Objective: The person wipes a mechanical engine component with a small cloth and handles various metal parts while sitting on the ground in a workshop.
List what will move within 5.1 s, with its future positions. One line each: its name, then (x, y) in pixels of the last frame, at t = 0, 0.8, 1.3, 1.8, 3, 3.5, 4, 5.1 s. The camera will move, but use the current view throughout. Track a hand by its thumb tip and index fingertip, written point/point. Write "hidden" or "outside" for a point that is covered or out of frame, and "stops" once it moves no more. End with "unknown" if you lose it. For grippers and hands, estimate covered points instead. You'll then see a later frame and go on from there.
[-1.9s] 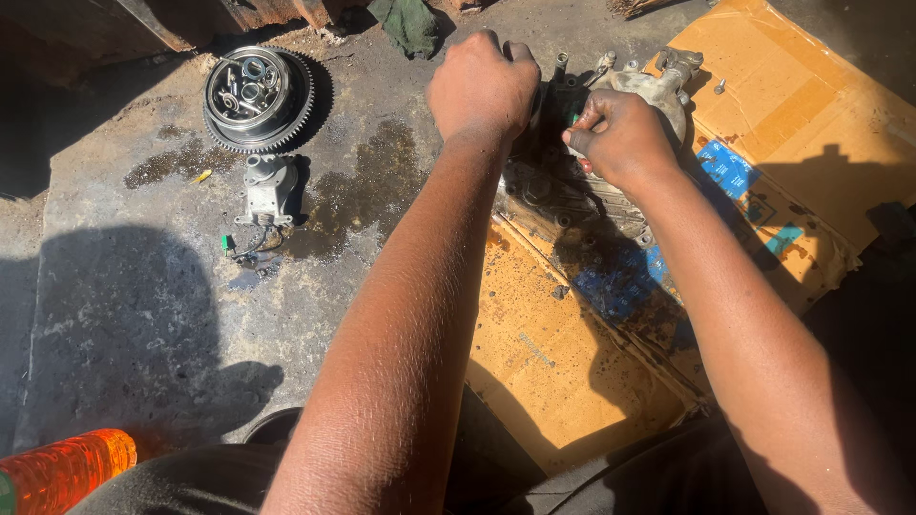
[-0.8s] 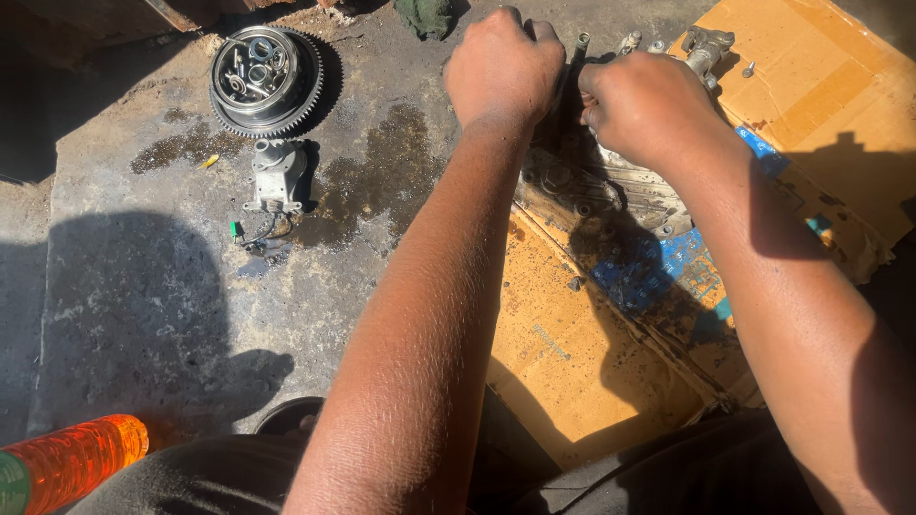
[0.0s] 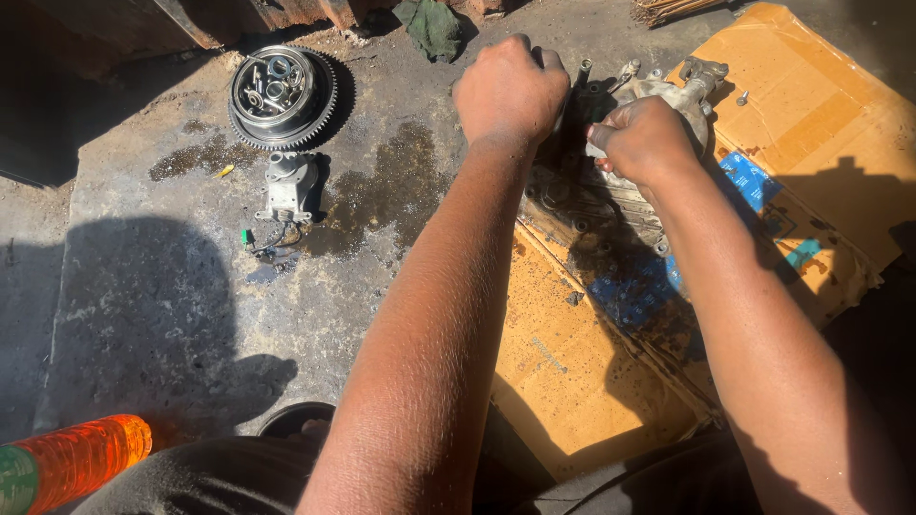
grey metal engine cover with black oil filter: (613, 150) (608, 163) (618, 160) (615, 159) (610, 163) (614, 167) (614, 166) (618, 192)
flat metal scraper blade: (595, 149) (602, 148) (608, 151) (613, 154) (610, 153) (603, 156) (596, 160) outside
left hand: (544, 62)/(524, 70) (543, 61)/(525, 71) (543, 62)/(524, 72) (542, 62)/(523, 72) (541, 64)/(523, 74) (542, 66)/(527, 72) (544, 61)/(528, 72) (573, 160)/(540, 96)
right hand: (585, 138)/(593, 150) (587, 140)/(594, 149) (593, 153)/(602, 151) (591, 138)/(608, 148) (576, 141)/(591, 151) (594, 145)/(601, 148) (589, 135)/(604, 138) (791, 235)/(812, 228)

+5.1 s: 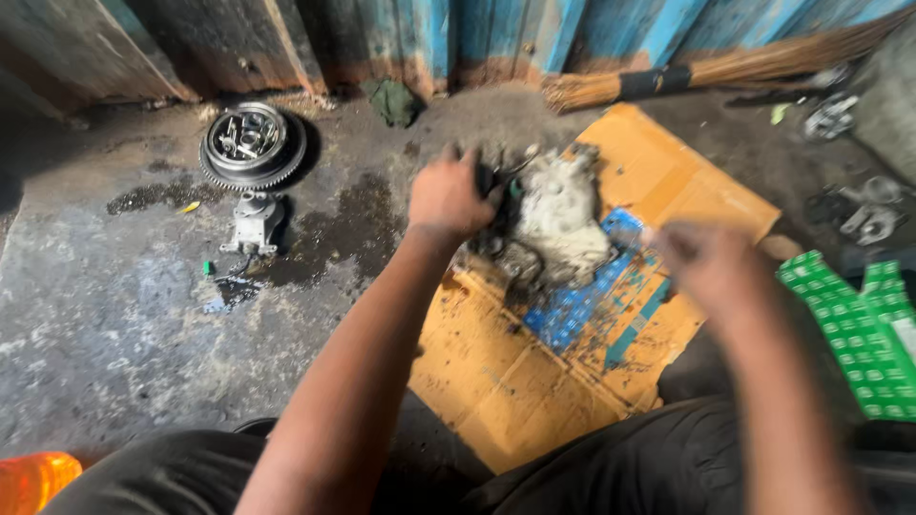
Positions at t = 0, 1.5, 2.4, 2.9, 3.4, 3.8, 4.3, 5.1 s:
grey metal engine cover with black oil filter: (534, 219) (538, 213) (542, 213) (538, 211) (600, 239) (615, 238) (584, 225) (567, 231)
flat metal scraper blade: (651, 237) (648, 295) (648, 280) (727, 322) stops
left hand: (500, 194)/(475, 148) (490, 199)/(472, 151) (493, 201)/(469, 151) (493, 197)/(459, 154) (549, 221)/(502, 166) (566, 223)/(518, 174) (501, 237)/(454, 202) (508, 296)/(476, 244)
right hand: (644, 242)/(661, 241) (620, 297)/(663, 279) (625, 273)/(656, 245) (622, 264)/(623, 260) (686, 149)/(688, 134) (645, 155)/(660, 150) (626, 156)/(666, 116) (581, 254)/(618, 232)

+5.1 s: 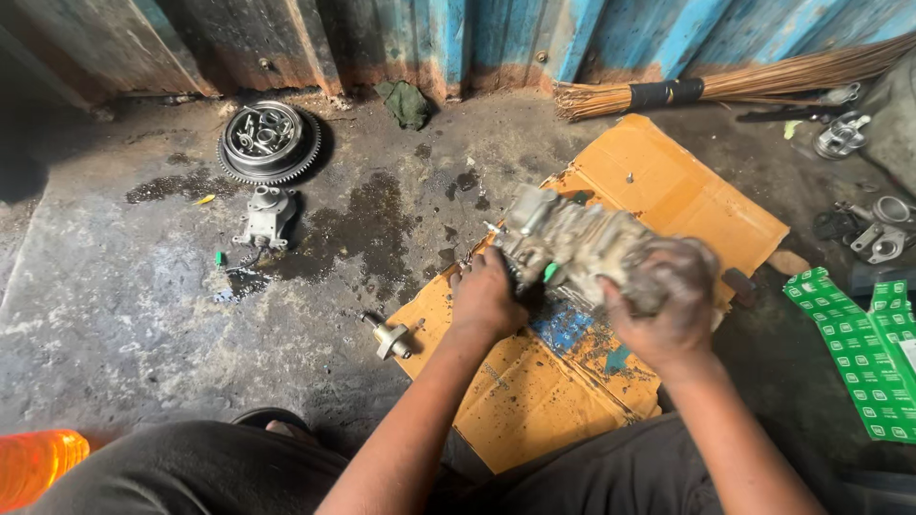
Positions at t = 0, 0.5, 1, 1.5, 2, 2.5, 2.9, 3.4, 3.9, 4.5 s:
grey metal engine cover with black oil filter: (587, 255) (608, 247) (566, 278) (564, 283) (565, 276) (553, 276) (555, 277) (574, 276) (565, 261) (618, 261)
flat metal scraper blade: (746, 354) (746, 354) (746, 354) (637, 305) (634, 259) (585, 337) (678, 279) (691, 274) (710, 267) (732, 279)
left hand: (521, 313)/(491, 261) (532, 289)/(497, 262) (522, 257)/(479, 225) (511, 284)/(482, 217) (509, 274)/(488, 199) (494, 248)/(473, 183) (518, 257)/(479, 197) (538, 226)/(478, 197) (488, 227)/(477, 246) (528, 212)/(522, 261)
right hand: (603, 278)/(645, 261) (662, 229)/(712, 216) (629, 229)/(639, 217) (639, 329)/(661, 317) (647, 277)/(653, 273) (566, 357)/(591, 340) (666, 267)/(661, 298) (691, 291)/(670, 302) (701, 241)/(677, 235) (744, 259)/(715, 267)

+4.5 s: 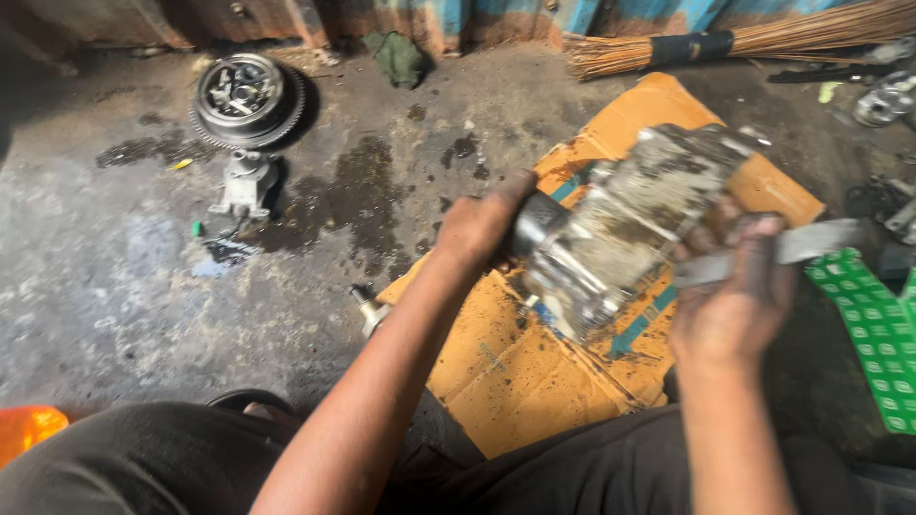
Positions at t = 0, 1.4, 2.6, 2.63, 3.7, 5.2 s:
grey metal engine cover with black oil filter: (630, 226) (611, 229) (595, 125) (596, 130) (599, 128) (595, 141)
flat metal scraper blade: (766, 250) (742, 227) (704, 78) (698, 72) (681, 39) (697, 109)
left hand: (531, 169)/(524, 224) (637, 194)/(566, 131) (595, 42)/(515, 36) (597, 45)/(513, 37) (597, 45)/(534, 32) (591, 58)/(557, 47)
right hand: (777, 225)/(742, 234) (726, 211)/(689, 201) (715, 78)/(715, 66) (709, 72)/(710, 61) (701, 72)/(671, 57) (712, 114)/(705, 103)

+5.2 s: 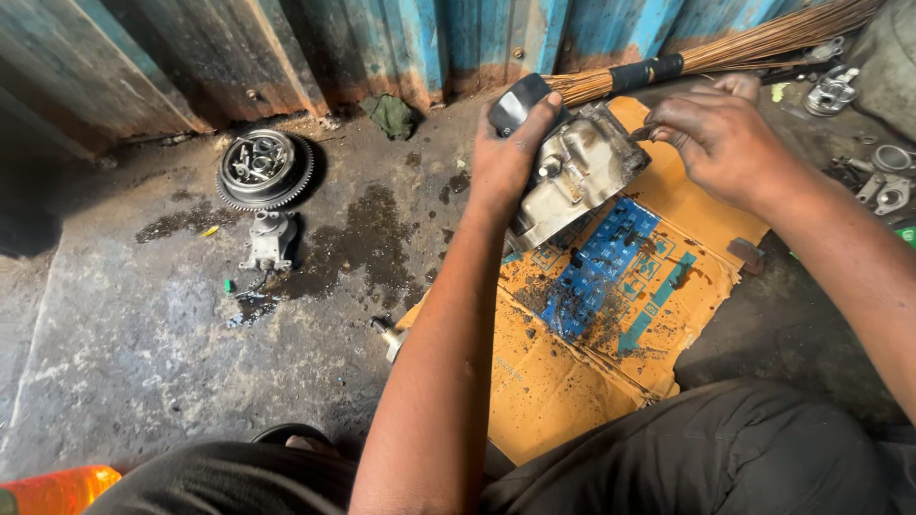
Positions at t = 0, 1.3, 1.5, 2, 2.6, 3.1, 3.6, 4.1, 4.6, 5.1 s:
grey metal engine cover with black oil filter: (570, 169) (581, 184) (589, 180) (633, 218) (628, 211) (620, 204) (590, 179) (583, 177) stops
flat metal scraper blade: (647, 132) (633, 123) (719, 142) (681, 170) (683, 190) (687, 189) (752, 169) (691, 184) (720, 182) (656, 200)
left hand: (553, 102)/(525, 97) (566, 117)/(539, 105) (573, 116)/(523, 103) (636, 172)/(587, 142) (622, 157)/(583, 127) (614, 152)/(577, 128) (563, 116)/(521, 106) (560, 114)/(531, 104) stops
right hand: (666, 134)/(658, 125) (646, 123)/(630, 111) (705, 151)/(695, 143) (683, 177)/(687, 166) (690, 202)/(686, 194) (685, 192)/(682, 189) (740, 180)/(738, 180) (681, 178)/(691, 179) (691, 174)/(701, 187) (668, 196)/(681, 202)

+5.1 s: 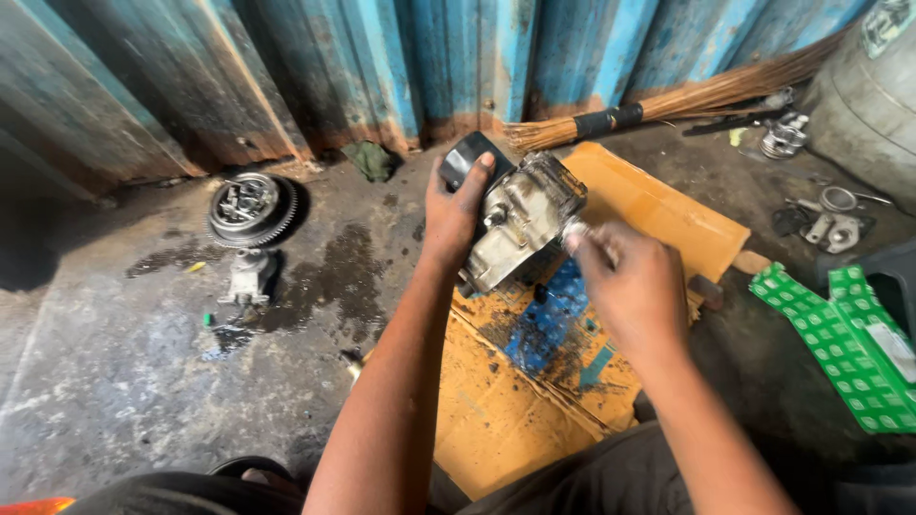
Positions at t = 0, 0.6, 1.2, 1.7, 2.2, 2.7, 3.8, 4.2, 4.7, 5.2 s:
grey metal engine cover with black oil filter: (520, 217) (519, 211) (542, 222) (551, 239) (554, 243) (537, 329) (485, 287) stops
flat metal scraper blade: (580, 235) (605, 208) (631, 204) (662, 243) (705, 228) (641, 242) (575, 303) (567, 314) (575, 307) (576, 311)
left hand: (488, 157)/(475, 150) (485, 159)/(470, 154) (521, 172)/(492, 158) (543, 197)/(509, 174) (546, 199)/(511, 175) (493, 363)/(493, 286) (468, 327)/(456, 278) stops
right hand: (587, 230)/(602, 236) (608, 201)/(611, 217) (643, 204)/(642, 210) (660, 241)/(668, 236) (722, 203)/(724, 243) (658, 221)/(635, 247) (584, 303)/(581, 294) (572, 325)/(565, 318) (580, 309)/(581, 308) (584, 310)/(584, 308)

